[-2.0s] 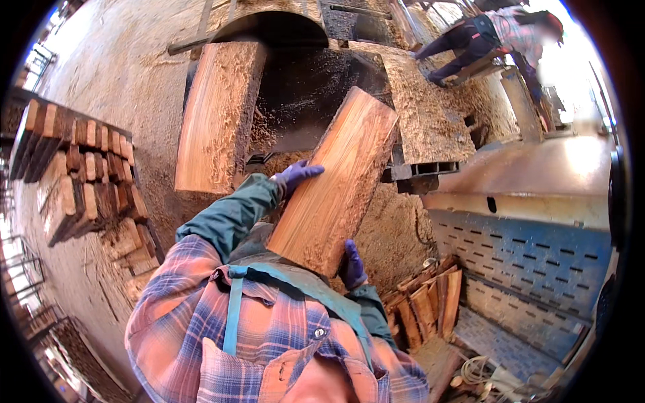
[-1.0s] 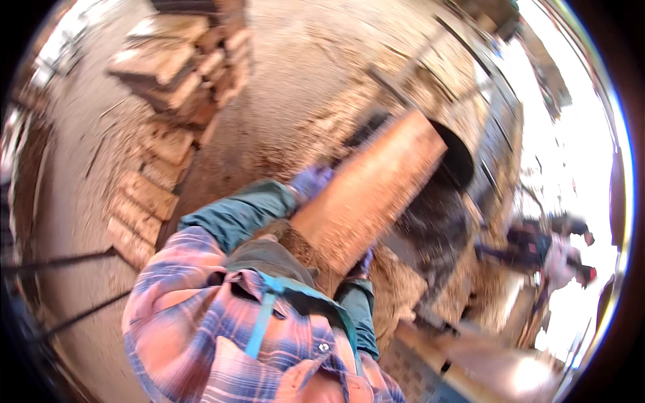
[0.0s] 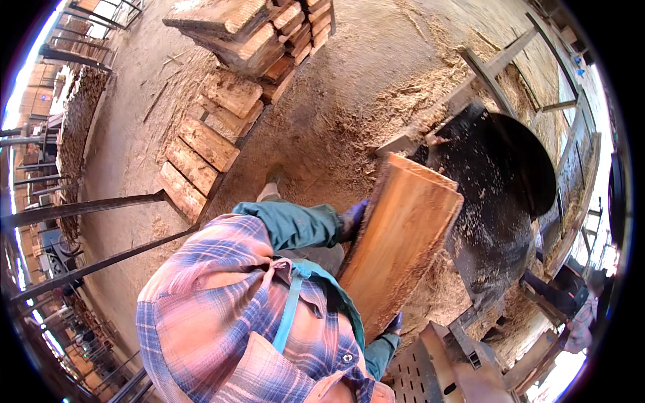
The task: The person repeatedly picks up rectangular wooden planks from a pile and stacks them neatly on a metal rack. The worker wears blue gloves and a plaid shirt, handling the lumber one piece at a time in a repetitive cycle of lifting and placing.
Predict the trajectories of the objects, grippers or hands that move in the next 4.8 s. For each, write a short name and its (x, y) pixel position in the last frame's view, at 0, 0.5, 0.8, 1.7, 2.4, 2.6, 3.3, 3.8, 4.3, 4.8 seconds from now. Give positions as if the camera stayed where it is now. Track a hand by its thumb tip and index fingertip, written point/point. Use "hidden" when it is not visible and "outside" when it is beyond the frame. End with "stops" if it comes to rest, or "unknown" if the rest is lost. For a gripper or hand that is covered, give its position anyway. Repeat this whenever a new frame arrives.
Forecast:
wide reddish wooden plank: (398, 245) (256, 163) (216, 101) (219, 86) stops
wide sawdust-covered wooden plank: (393, 240) (253, 152) (212, 90) hidden hidden hidden hidden hidden hidden hidden
left hand: (374, 198)/(384, 208) (224, 139)/(239, 144) (181, 104)/(194, 97) (293, 158)/(291, 160) (334, 289)/(333, 283) (361, 292)/(359, 284) (395, 366)/(393, 360) (455, 367)/(451, 364) (443, 331)/(440, 333) (368, 320)/(365, 318)
right hand: (400, 307)/(391, 300) (312, 168)/(306, 168) (253, 75)/(252, 79) (288, 209)/(288, 210) (325, 284)/(325, 277) (329, 287)/(337, 284) (372, 348)/(370, 345) (462, 367)/(461, 362) (480, 363)/(477, 358) (461, 354)/(456, 348)

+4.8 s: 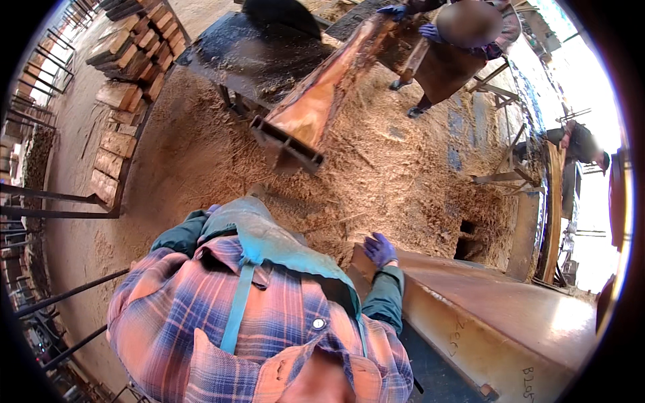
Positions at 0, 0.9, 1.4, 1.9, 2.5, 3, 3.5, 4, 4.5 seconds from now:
tapered bark-edged slab: (312, 106) (281, 81) (182, 197) (160, 346) hidden hidden hidden hidden hidden
long pale wooden slab: hidden hidden hidden hidden (299, 65) (305, 54) (308, 54) (313, 52) (312, 42)
short thin wooden plank: hidden hidden hidden hidden (290, 57) (290, 57) (280, 58) (261, 60) (301, 64)
left hand: (222, 212)/(222, 214) (193, 123)/(195, 127) (217, 125)/(224, 140) (147, 293)/(155, 298) (176, 144)/(183, 144) (233, 73)/(240, 70) (262, 75)/(262, 74) (240, 78)/(244, 79) (283, 71)/(285, 70)
right hand: (382, 235)/(372, 233) (257, 117)/(257, 118) (166, 237)/(173, 234) (178, 300)/(188, 300) (258, 124)/(267, 128) (291, 94)/(304, 107) (286, 86)/(305, 98) (280, 83)/(308, 91) (283, 94)/(297, 97)

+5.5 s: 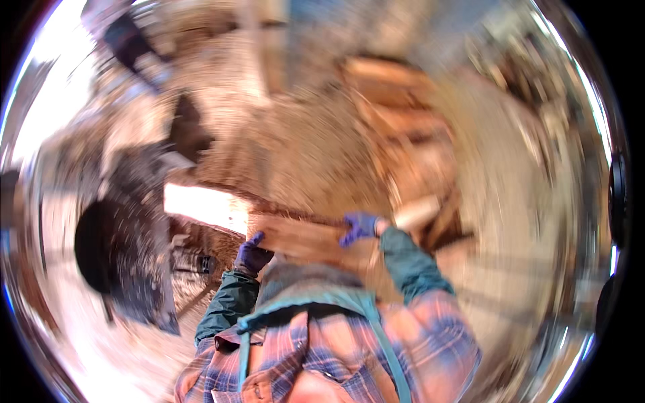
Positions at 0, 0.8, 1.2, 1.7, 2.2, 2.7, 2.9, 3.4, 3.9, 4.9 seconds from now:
long pale wooden slab: (264, 224) (457, 239) (453, 231) hidden hidden hidden hidden hidden hidden hidden
short thin wooden plank: (307, 240) (449, 243) (445, 235) hidden hidden hidden hidden hidden hidden hidden
dark orange bark-edged slab: hidden hidden hidden hidden (46, 170) (46, 170) (121, 135) (120, 171) (118, 237) (234, 235)
left hand: (261, 235)/(269, 229) (413, 266)/(410, 264) (309, 257)/(309, 258) (310, 241)/(306, 237) (249, 255)/(248, 252) (216, 215)/(214, 214) (218, 215)/(217, 215) (182, 209)/(180, 210) (146, 245)/(144, 260) (241, 252)/(251, 243)
right hand: (341, 245)/(342, 228) (423, 272)/(423, 272) (364, 240)/(363, 245) (320, 203)/(319, 210) (238, 48)/(234, 51) (123, 105)/(131, 99) (140, 122)/(149, 113) (135, 154)/(145, 147) (142, 227)/(149, 206) (263, 217)/(258, 221)

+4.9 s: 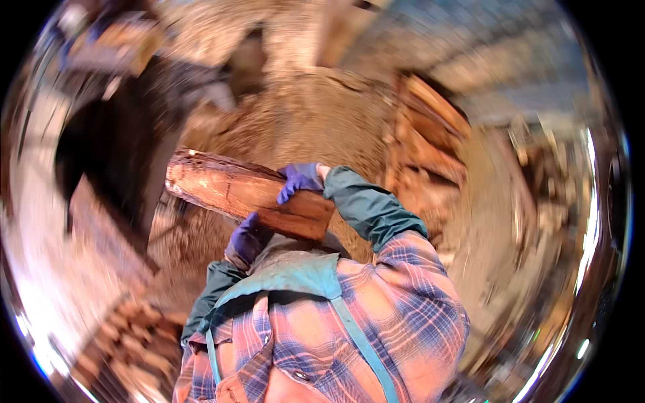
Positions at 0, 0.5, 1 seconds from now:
dark orange bark-edged slab: (250, 194) (438, 153) hidden
rough bark-edged plank: (109, 234) (109, 234) (92, 237)
thick bark-covered slab: (113, 48) (113, 48) (123, 85)
left hand: (247, 212)/(260, 207) (349, 194)/(351, 189) (126, 248)/(112, 248)
right hand: (286, 187)/(278, 188) (422, 137)/(413, 135) (144, 75)/(144, 65)

